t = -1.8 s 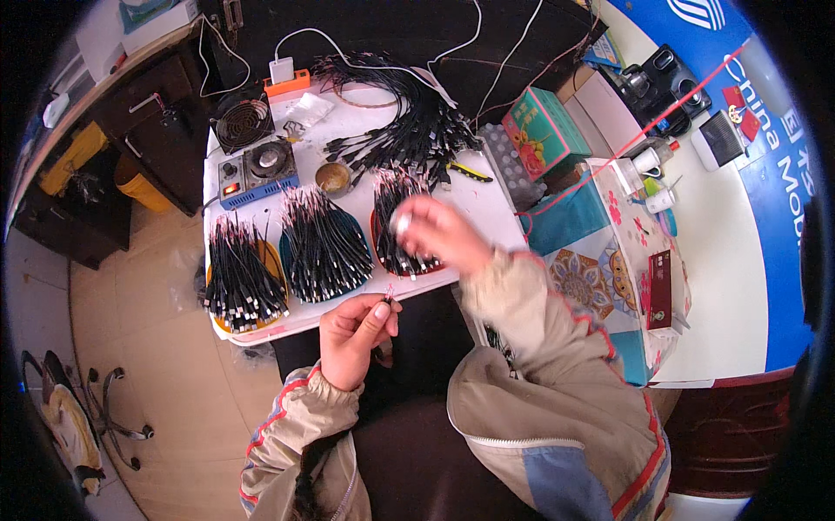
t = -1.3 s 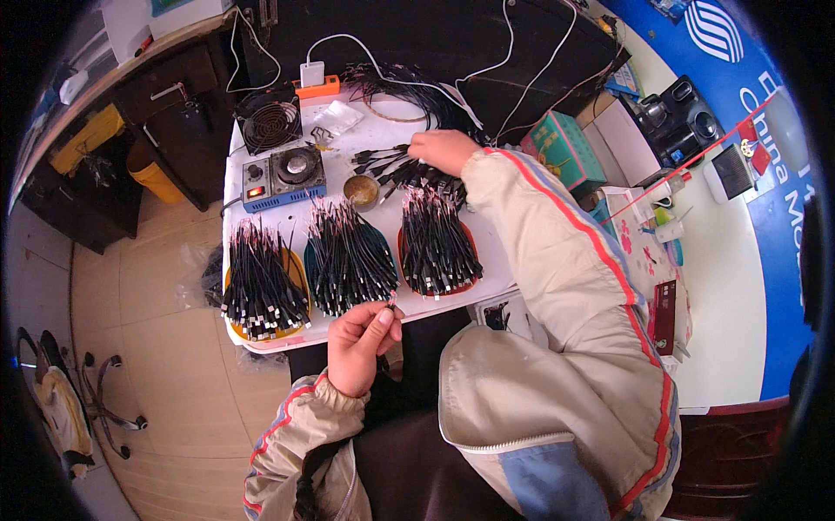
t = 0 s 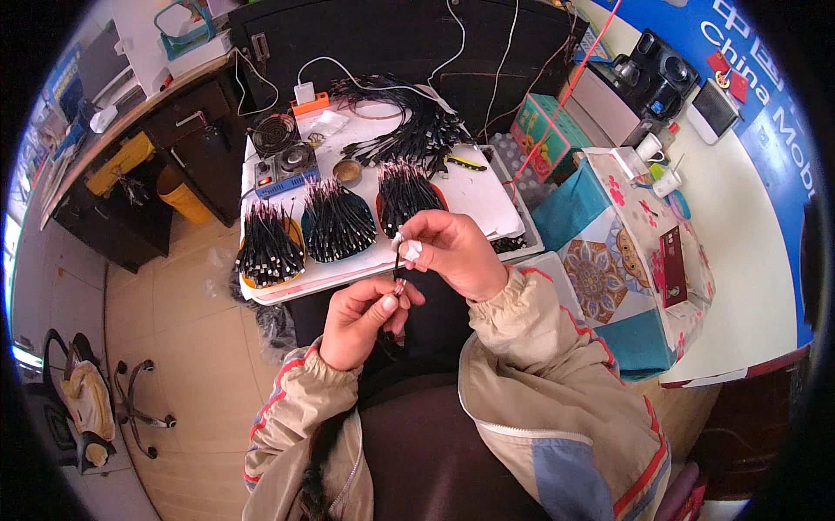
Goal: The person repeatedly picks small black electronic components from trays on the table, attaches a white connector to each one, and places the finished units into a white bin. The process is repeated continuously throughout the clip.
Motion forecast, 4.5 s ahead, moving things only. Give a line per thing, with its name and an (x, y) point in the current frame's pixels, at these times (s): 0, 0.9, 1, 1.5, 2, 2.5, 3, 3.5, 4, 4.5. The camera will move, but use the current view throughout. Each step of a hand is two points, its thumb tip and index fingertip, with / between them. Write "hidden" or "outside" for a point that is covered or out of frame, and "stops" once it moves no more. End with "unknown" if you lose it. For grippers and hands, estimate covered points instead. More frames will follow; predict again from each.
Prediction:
bunch of black cables with stripped ends: (397, 293) (385, 268) (388, 266) (395, 271) (400, 273) (407, 288) (412, 292) (401, 282) (401, 288) (397, 300)
long black USB cable: (397, 264) (399, 281) (397, 277) hidden hidden hidden hidden hidden hidden hidden
left hand: (391, 294)/(404, 294) (380, 270)/(396, 271) (385, 271)/(396, 265) (388, 276)/(401, 272) (395, 281)/(408, 278) (401, 292)/(414, 291) (404, 296)/(417, 296) (397, 285)/(410, 288) (399, 294)/(407, 298) (387, 304)/(397, 313)
right hand: (405, 250)/(397, 240) (420, 265)/(416, 256) (413, 269)/(411, 260) (412, 270)/(407, 264) (416, 272)/(415, 260) (418, 272)/(406, 266) (415, 273)/(408, 266) (409, 266)/(404, 256) (399, 277)/(415, 278) (431, 293)/(421, 276)

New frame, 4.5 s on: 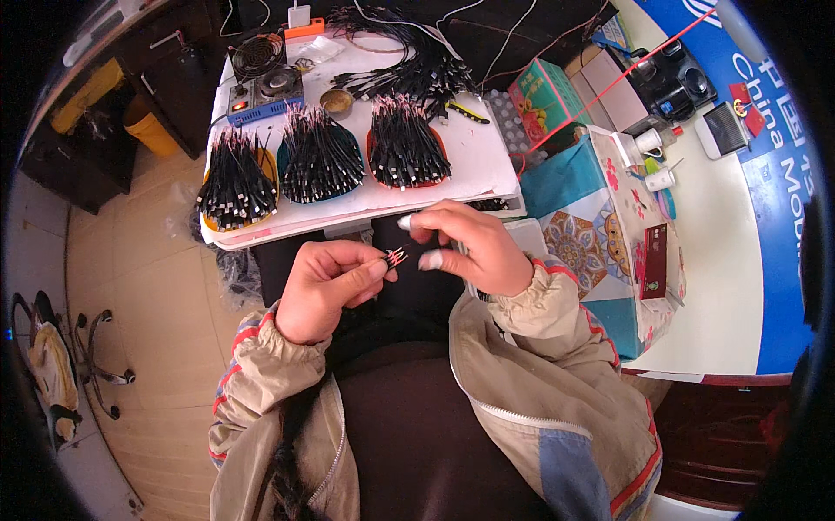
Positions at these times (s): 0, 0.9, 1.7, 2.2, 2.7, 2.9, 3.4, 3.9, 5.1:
bunch of black cables with stripped ends: (393, 259) (405, 267) (405, 268) (404, 265) (409, 279) (402, 287) (372, 271) (395, 283) (405, 285)
left hand: (380, 263)/(391, 274) (396, 280)/(398, 267) (400, 279)/(406, 276) (396, 275)/(398, 267) (398, 286)/(402, 281) (391, 290)/(405, 294) (364, 274)/(374, 268) (386, 283)/(395, 278) (389, 285)/(407, 282)
right hand: (430, 254)/(421, 232) (422, 271)/(417, 263) (434, 270)/(437, 250) (425, 267)/(429, 240) (426, 289)/(420, 262) (419, 298)/(413, 269) (441, 255)/(441, 239) (415, 286)/(414, 270) (423, 287)/(428, 271)

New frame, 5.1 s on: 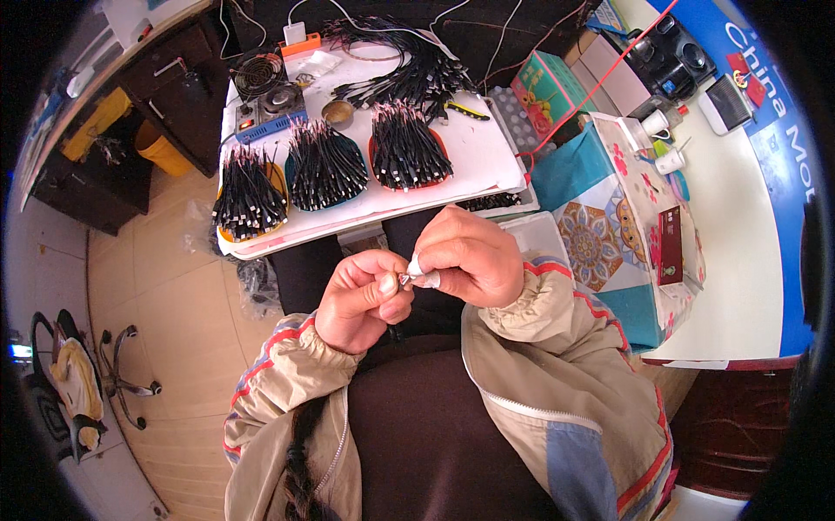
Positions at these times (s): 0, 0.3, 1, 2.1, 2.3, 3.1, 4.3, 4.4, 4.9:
bunch of black cables with stripped ends: (402, 279) (405, 283) (383, 238) (336, 125) (337, 126) (296, 109) (263, 108) (264, 108) (268, 97)
left hand: (386, 279)/(405, 276) (396, 287)/(405, 280) (378, 245)/(381, 237) (337, 127)/(337, 122) (337, 125)/(338, 121) (295, 110)/(294, 106) (260, 111)/(258, 108) (261, 110)/(258, 109) (268, 100)/(267, 97)
right hand: (420, 280)/(422, 264) (422, 283)/(425, 274) (404, 249)/(407, 225) (401, 260)/(408, 265) stops

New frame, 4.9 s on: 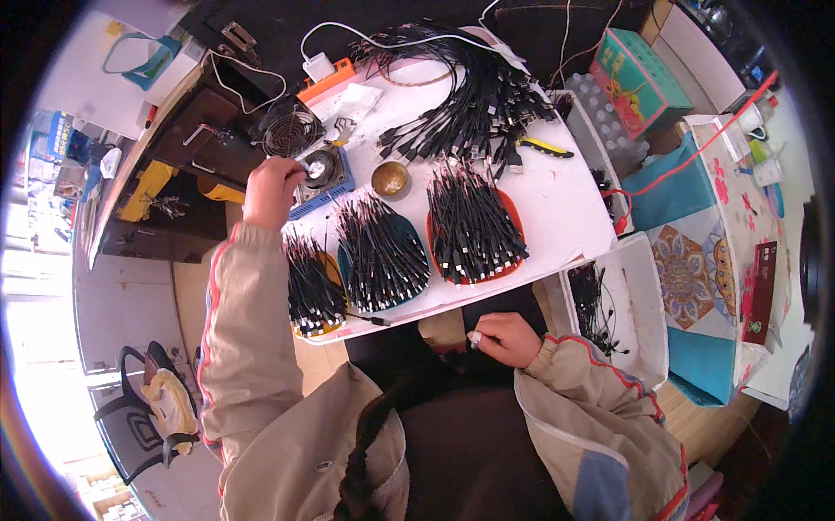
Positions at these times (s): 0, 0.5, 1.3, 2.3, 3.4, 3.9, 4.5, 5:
bunch of black cables with stripped ends: (300, 173) (416, 361) (592, 292) (663, 358) hidden hidden hidden hidden
short black cable with metal plug: hidden hidden hidden hidden hidden (280, 267) (319, 311) (357, 327)
short black cable with metal plug: hidden hidden hidden hidden hidden hidden (384, 234) (377, 352)
left hand: (302, 177)/(299, 173) (417, 388)/(413, 341) (438, 340)/(444, 331) (454, 348)/(462, 342) (306, 257)/(293, 264) (272, 263)/(273, 265) (317, 312)/(330, 309) (346, 326)/(354, 324)
right hand: (473, 341)/(483, 340) (427, 392)/(424, 355) (583, 295)/(590, 295) (702, 334)/(702, 322) (587, 303)/(588, 298) (452, 297)/(455, 288) (379, 221)/(393, 216) (371, 335)/(376, 329)

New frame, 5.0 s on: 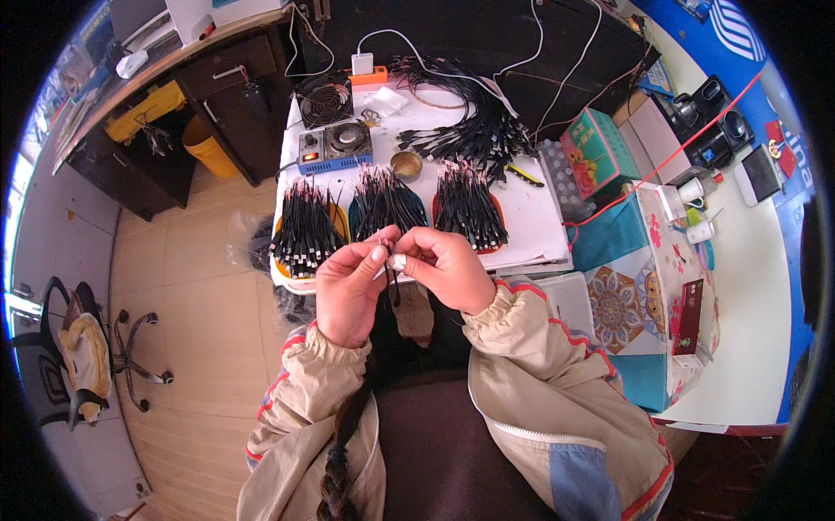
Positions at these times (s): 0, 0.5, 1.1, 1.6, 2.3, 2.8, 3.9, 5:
short black cable with metal plug: (385, 250) (407, 261) (416, 274) (423, 274) (422, 259) (412, 256) (412, 259) (439, 265)
short black cable with metal plug: hidden hidden hidden hidden hidden hidden (468, 169) (443, 291)
left hand: (373, 249)/(383, 247) (404, 263)/(409, 258) (412, 278)/(416, 286) (418, 283)/(426, 279) (414, 262)/(421, 260) (408, 261)/(416, 259) (405, 262)/(413, 262) (439, 267)/(446, 268)
right hand: (395, 261)/(397, 259) (420, 259)/(421, 249) (428, 272)/(424, 264) (435, 270)/(429, 263) (472, 194)/(478, 193) (458, 186)/(466, 191) (462, 155)/(469, 155) (454, 264)/(452, 259)

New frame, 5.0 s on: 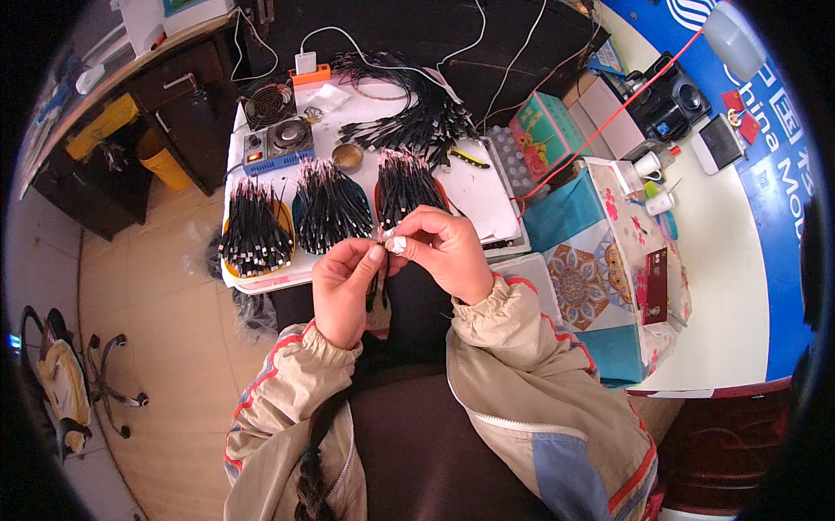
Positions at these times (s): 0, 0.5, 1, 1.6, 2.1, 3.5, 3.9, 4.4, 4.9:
short black cable with metal plug: (378, 247) (388, 251) (394, 262) (397, 265) (378, 249) (328, 221) (321, 217) (354, 261) (377, 252)
short black cable with metal plug: (385, 274) (394, 255) hidden hidden hidden hidden hidden hidden hidden
long black USB cable: hidden hidden hidden hidden hidden (442, 99) (341, 281) (383, 249) (390, 246)
left hand: (379, 250)/(386, 250) (384, 255)/(392, 256) (385, 261)/(398, 267) (392, 269)/(400, 268) (374, 251)/(381, 253) (328, 225)/(338, 221) (320, 215)/(332, 207) (354, 264)/(361, 255) (373, 256)/(386, 255)
right hand: (393, 245)/(391, 240) (400, 250)/(400, 246) (407, 252)/(399, 247) (410, 248)/(399, 243) (459, 206)/(467, 206) (451, 73)/(459, 87) (361, 320)/(361, 306) (409, 224)/(401, 215) (413, 242)/(403, 226)

